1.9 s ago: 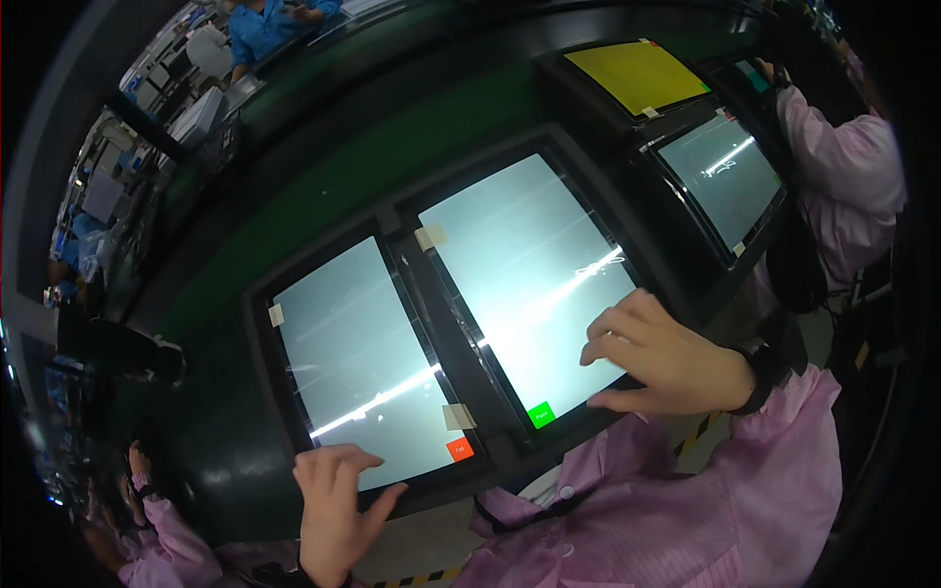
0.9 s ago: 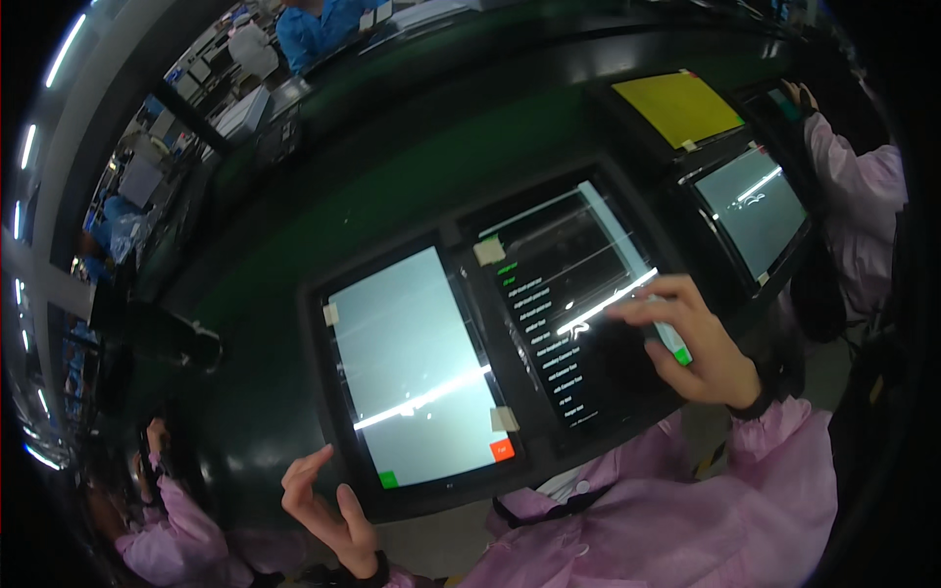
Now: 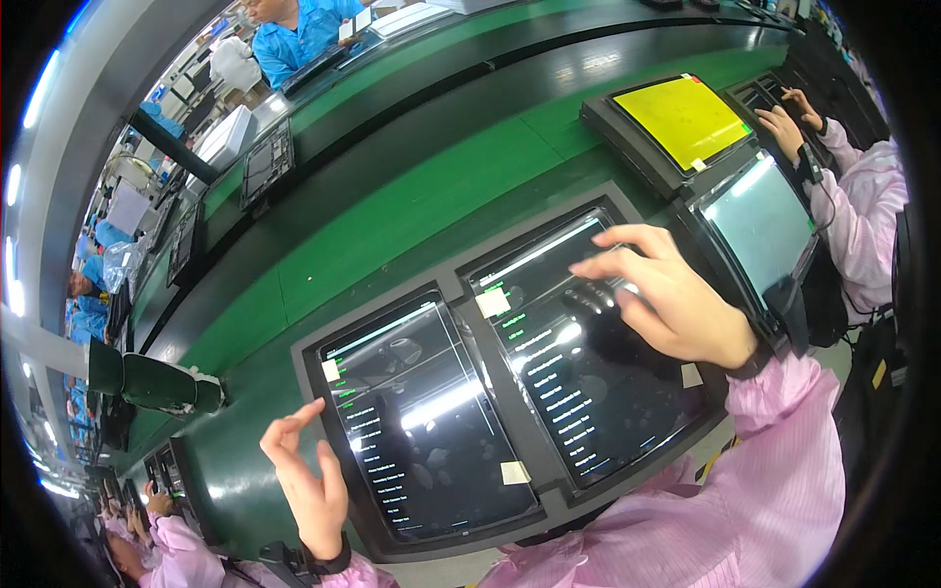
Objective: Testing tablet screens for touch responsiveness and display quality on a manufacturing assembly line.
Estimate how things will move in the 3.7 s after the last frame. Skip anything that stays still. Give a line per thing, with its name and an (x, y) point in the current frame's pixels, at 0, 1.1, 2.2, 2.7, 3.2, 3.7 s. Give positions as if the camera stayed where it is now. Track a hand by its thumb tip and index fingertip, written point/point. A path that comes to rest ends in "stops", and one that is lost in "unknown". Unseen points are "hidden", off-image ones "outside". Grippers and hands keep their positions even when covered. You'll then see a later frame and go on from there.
left hand: (322, 451)/(297, 419) (337, 407)/(321, 374) (481, 532)/(478, 501) (501, 541)/(499, 497) (491, 544)/(492, 508) (404, 489)/(379, 461)
right hand: (627, 301)/(586, 275) (538, 309)/(518, 290) (663, 381)/(633, 354) (671, 390)/(641, 359) (715, 427)/(693, 391) (722, 339)/(705, 303)

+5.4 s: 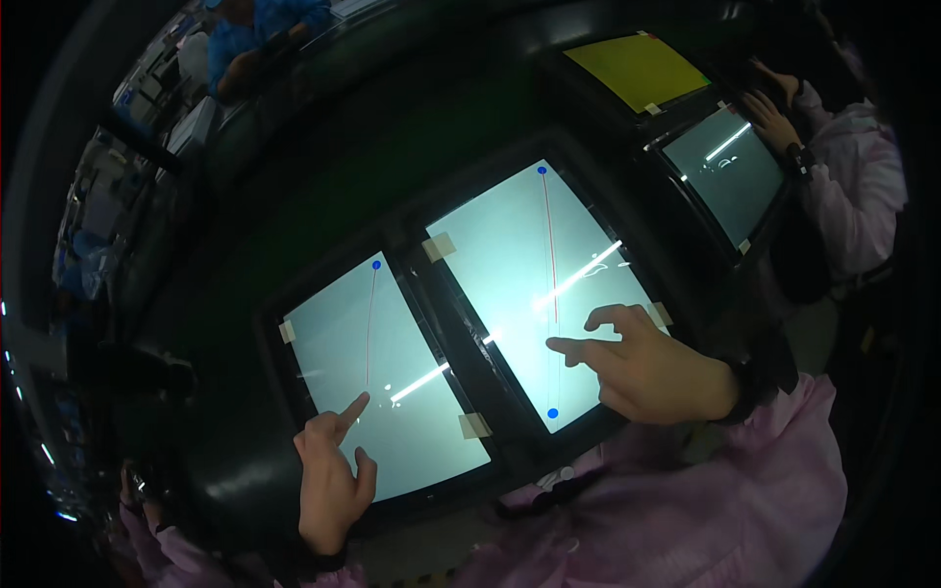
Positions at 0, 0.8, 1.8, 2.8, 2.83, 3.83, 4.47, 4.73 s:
left hand: (357, 458)/(343, 423) (355, 472)/(341, 442) (370, 531)/(349, 507) (296, 435)/(273, 399) (295, 425)/(270, 387) (292, 365)/(280, 328) (334, 471)/(312, 433) (373, 528)/(342, 498)
right hand: (604, 384)/(562, 345) (639, 385)/(586, 352) (639, 370)/(617, 346) (595, 267)/(555, 235) (589, 254)/(551, 222) (571, 185)/(560, 171) (645, 287)/(634, 262) (692, 370)/(672, 334)

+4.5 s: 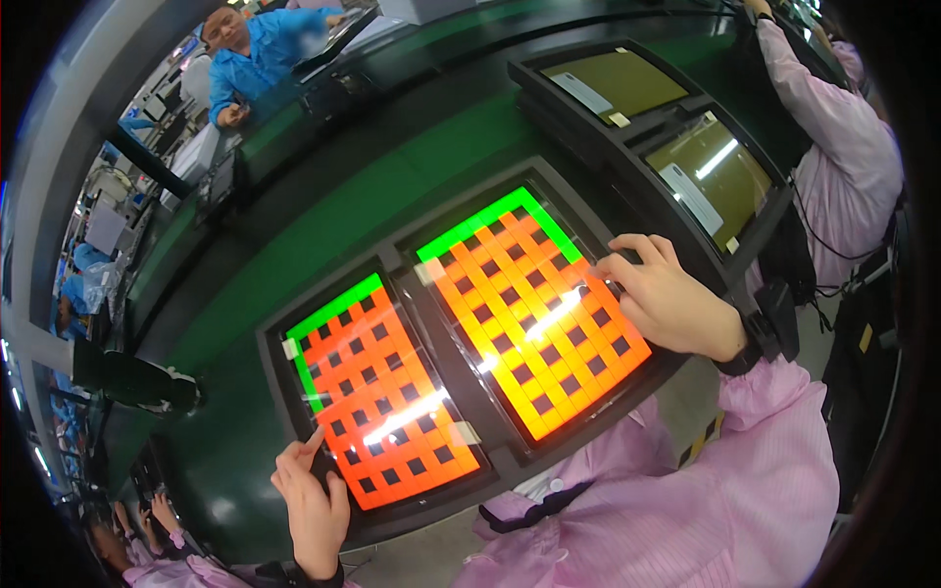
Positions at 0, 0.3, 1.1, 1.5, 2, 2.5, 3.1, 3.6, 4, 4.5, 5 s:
left hand: (331, 482)/(309, 445) (367, 538)/(337, 508) (453, 512)/(442, 462) (366, 337)/(356, 298) (434, 470)/(432, 419) (369, 391)/(354, 346) (349, 411)/(335, 368) (369, 441)/(357, 395) (359, 473)/(339, 435) (376, 498)/(349, 459) (345, 510)/(323, 478)
right hand: (620, 301)/(610, 278) (671, 377)/(649, 344) (581, 446)/(549, 414) (460, 279)/(442, 260) (553, 421)/(541, 401) (495, 309)/(485, 284) (517, 312)/(525, 305) (548, 339)/(523, 311) (592, 337)/(566, 296) (609, 373)/(581, 342) (661, 351)/(621, 323)

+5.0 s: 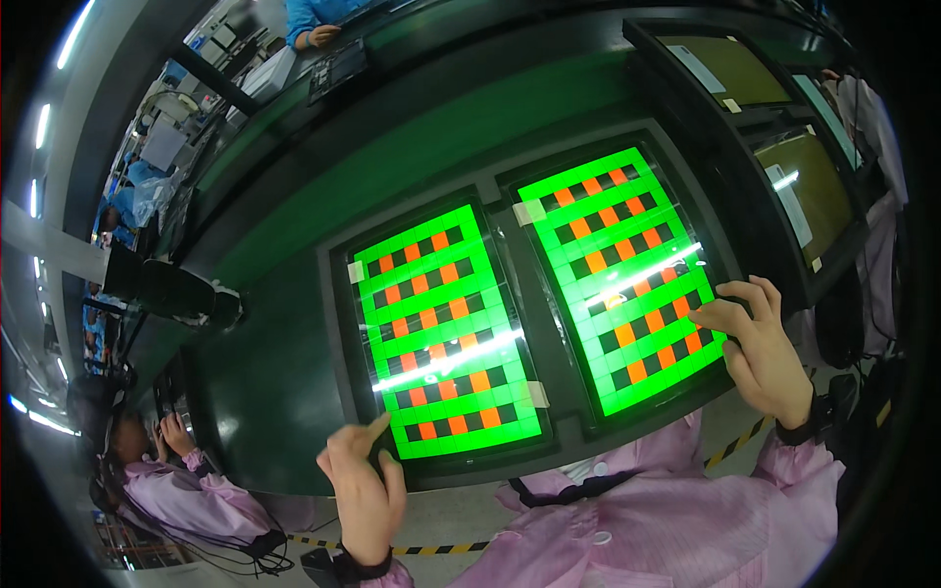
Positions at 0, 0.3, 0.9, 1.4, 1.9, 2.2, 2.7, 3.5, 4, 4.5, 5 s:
black foam tray holding two tablets: (535, 303) (535, 303) (535, 303) (535, 303) (535, 303) (535, 303) (535, 303) (529, 323) (314, 363) (251, 405) (251, 405)
left hand: (380, 455)/(366, 418) (361, 328)/(353, 285) (390, 437)/(384, 383) (422, 432)/(429, 380) (416, 302)/(415, 251) (441, 477)/(454, 427) (389, 439)/(378, 396) (371, 446)/(337, 423) (265, 472)/(247, 466) (309, 464)/(289, 453) (397, 483)/(393, 471)
right hand: (737, 352)/(708, 313) (729, 315)/(699, 277) (628, 271)/(608, 246) (647, 233)/(621, 187) (702, 408)/(681, 368) (652, 210)/(634, 172) (723, 390)/(706, 344) (728, 289)/(732, 243) (418, 354)/(423, 318) (380, 428)/(362, 405) (641, 433)/(617, 412)

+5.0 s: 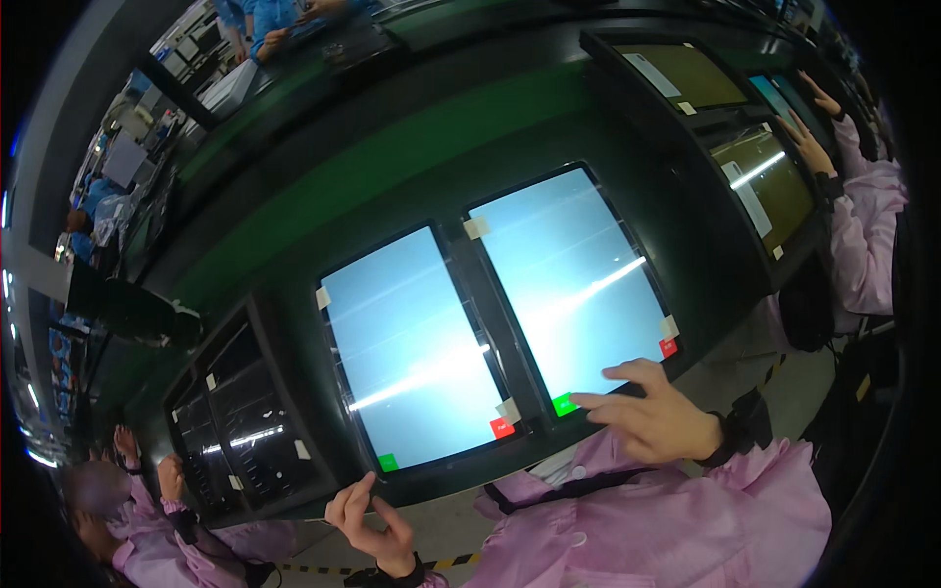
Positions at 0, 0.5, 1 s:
left hand: (374, 500)/(369, 488) (339, 434)/(310, 402) (336, 388)/(326, 354)
right hand: (618, 428)/(592, 409) (625, 308)/(602, 268) (604, 281)/(578, 248)

